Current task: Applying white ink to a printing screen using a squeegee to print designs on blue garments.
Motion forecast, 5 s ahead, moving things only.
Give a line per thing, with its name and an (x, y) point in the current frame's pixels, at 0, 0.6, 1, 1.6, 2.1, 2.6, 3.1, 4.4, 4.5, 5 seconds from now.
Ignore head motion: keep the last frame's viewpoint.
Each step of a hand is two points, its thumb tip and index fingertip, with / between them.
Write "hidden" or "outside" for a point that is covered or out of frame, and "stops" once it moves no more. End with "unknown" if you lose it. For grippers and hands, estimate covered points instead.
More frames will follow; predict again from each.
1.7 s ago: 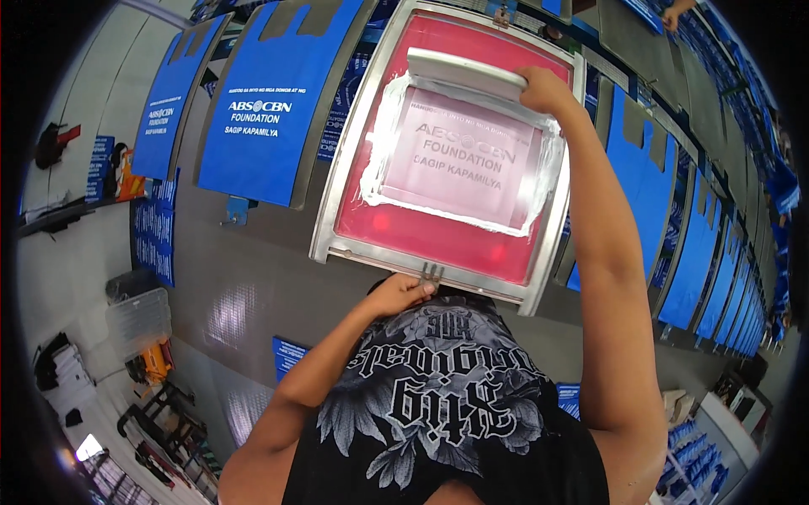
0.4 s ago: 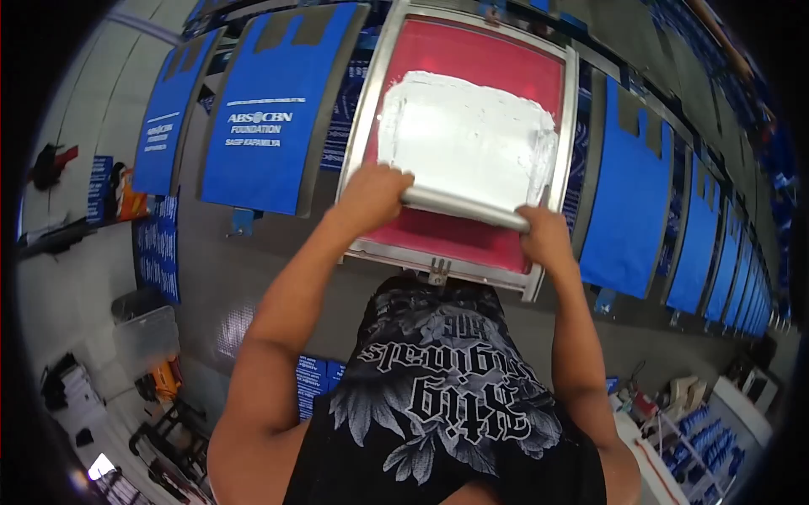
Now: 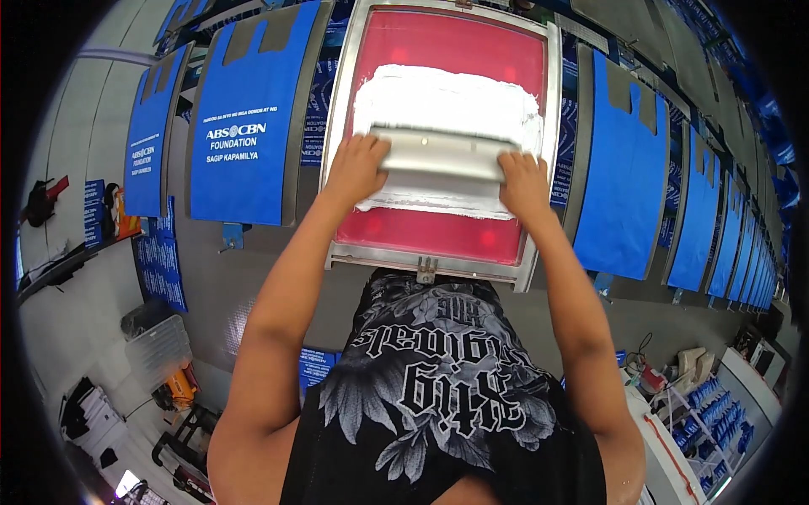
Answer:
metal squeegee: (442, 155) (449, 108) (450, 117) (454, 109) (449, 70) (437, 106) (431, 210) (622, 220) (624, 218) (615, 219)
red printing screen with aluminum frame: (445, 141) (445, 141) (445, 141) (445, 141) (445, 141) (439, 146) (441, 142) (605, 189) (606, 191) (601, 187)
left hand: (376, 169)/(386, 147) (392, 111)/(387, 95) (387, 117)/(390, 105) (399, 109)/(393, 97) (418, 279)/(402, 287) (440, 286)/(438, 303) (430, 271)/(426, 288) (549, 227)/(537, 213) (552, 226)/(536, 211) (544, 217)/(526, 203)
right hand: (513, 179)/(503, 160) (523, 129)/(511, 110) (521, 138)/(510, 122) (521, 132)/(511, 115) (523, 89)/(515, 72) (510, 127)/(490, 101) (509, 230)/(506, 204) (663, 238)/(663, 227) (665, 239)/(665, 228) (657, 237)/(656, 223)

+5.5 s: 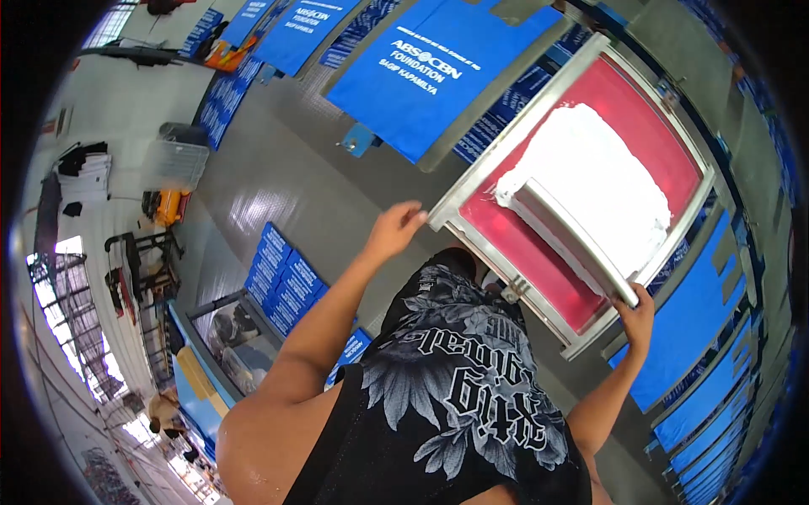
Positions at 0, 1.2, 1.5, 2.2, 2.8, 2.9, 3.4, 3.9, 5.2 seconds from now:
metal squeegee: (575, 240) (584, 299) (575, 293) (560, 248) (556, 258) (556, 257) (596, 197) (587, 206) (611, 180)
left hand: (423, 217)/(418, 206) (214, 63)/(188, 56) (213, 87)/(179, 81) (389, 389)/(427, 373) (506, 231)/(520, 220) (505, 222)/(517, 216) (548, 165)/(566, 155) (534, 173)/(552, 161) (569, 146)/(572, 133)
right hand: (617, 300)/(623, 289) (614, 324)/(620, 310) (612, 326)/(618, 308) (600, 306)/(609, 286) (592, 314)/(599, 293) (587, 308)/(594, 290) (627, 247)/(629, 231) (624, 262)/(627, 238) (651, 239)/(649, 218)

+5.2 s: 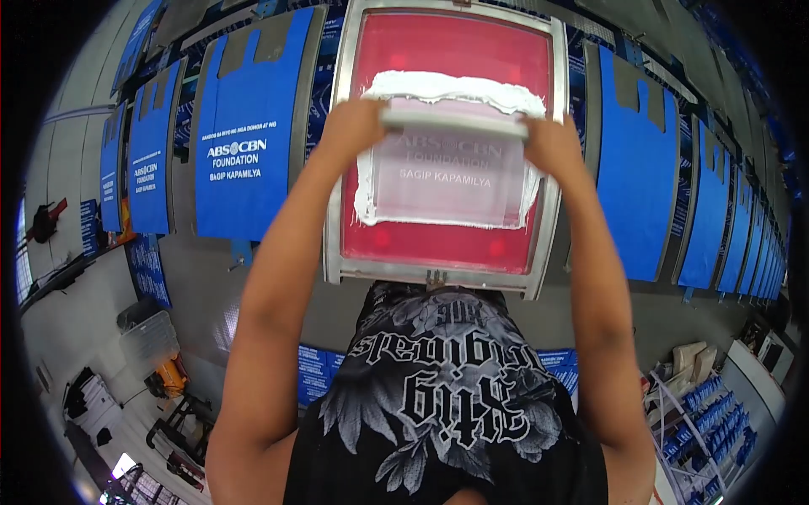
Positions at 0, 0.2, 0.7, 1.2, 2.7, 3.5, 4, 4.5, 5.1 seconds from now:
metal squeegee: (454, 122) (447, 236) (442, 74) (435, 66) (526, 200) (627, 205) (623, 212) (645, 193) (625, 214)
red printing screen with aluminum frame: (450, 149) (450, 149) (450, 149) (447, 147) (515, 162) (615, 190) (612, 189) (627, 192) (627, 192)
left hand: (391, 127)/(386, 112) (377, 231)/(387, 217) (380, 84)/(355, 55) (442, 294)/(440, 305) (378, 224)/(368, 213) (542, 212)/(526, 202) (540, 219)/(518, 207) (617, 185)/(621, 177) (583, 218)/(590, 200)
right hand: (536, 143)/(521, 124) (519, 253)/(508, 231) (540, 91)/(519, 72) (505, 78)/(488, 55) (600, 218)/(597, 207) (670, 222)/(667, 209) (666, 228)/(663, 215) (672, 209)/(670, 194) (660, 232)/(655, 217)

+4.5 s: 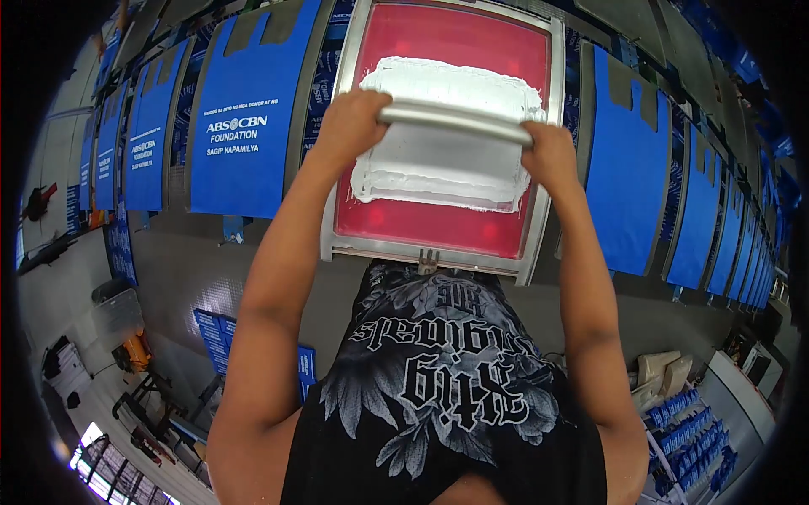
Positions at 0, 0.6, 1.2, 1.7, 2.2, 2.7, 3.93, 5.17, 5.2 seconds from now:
metal squeegee: (454, 124) (446, 159) (454, 113) (449, 143) (455, 60) (441, 71) (502, 171) (612, 199) (612, 198)
red printing screen with aluminum frame: (447, 134) (447, 134) (447, 134) (447, 134) (447, 134) (446, 137) (494, 143) (598, 183) (598, 182)
left hand: (385, 117)/(386, 106) (376, 167)/(382, 146) (390, 113)/(390, 96) (378, 146)/(387, 127) (407, 196)/(395, 201) (439, 276)/(434, 292) (368, 189)/(361, 178) (537, 197)/(520, 186) (538, 197)/(521, 186)
right hand: (531, 147)/(522, 127) (521, 182)/(510, 163) (529, 136)/(519, 116) (524, 168)/(513, 148) (534, 79)/(520, 63) (509, 89)/(490, 70) (579, 190)/(577, 179) (655, 218)/(653, 207) (654, 219)/(652, 207)

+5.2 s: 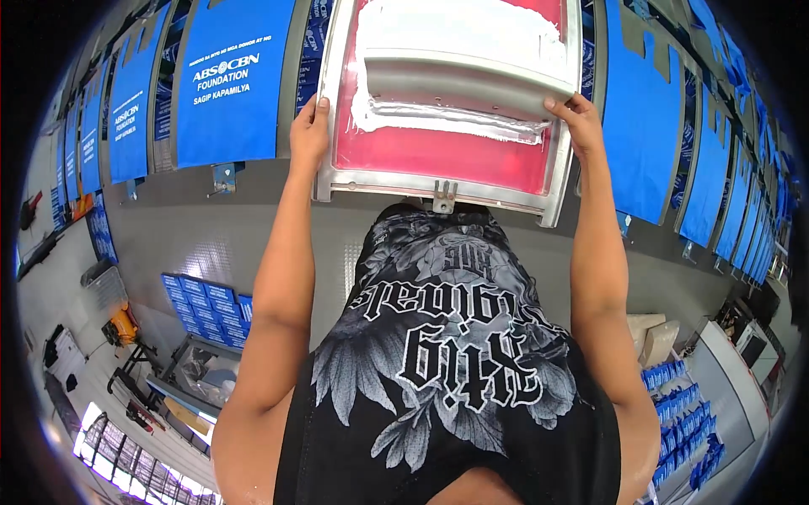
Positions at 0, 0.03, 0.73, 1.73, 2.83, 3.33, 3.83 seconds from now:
metal squeegee: (468, 85) (467, 83) (463, 109) (459, 121) (460, 113) outside outside
left hand: (326, 98)/(323, 93) (326, 98)/(323, 94) (330, 107)/(313, 99) (378, 130)/(387, 110) (381, 121)/(389, 101) (403, 58)/(373, 42) (459, 214)/(452, 235)
right hand: (546, 102)/(547, 90) (545, 103)/(547, 91) (542, 125)/(542, 106) (535, 148)/(524, 123) (536, 139)/(526, 118) (555, 12)/outside (526, 11)/outside

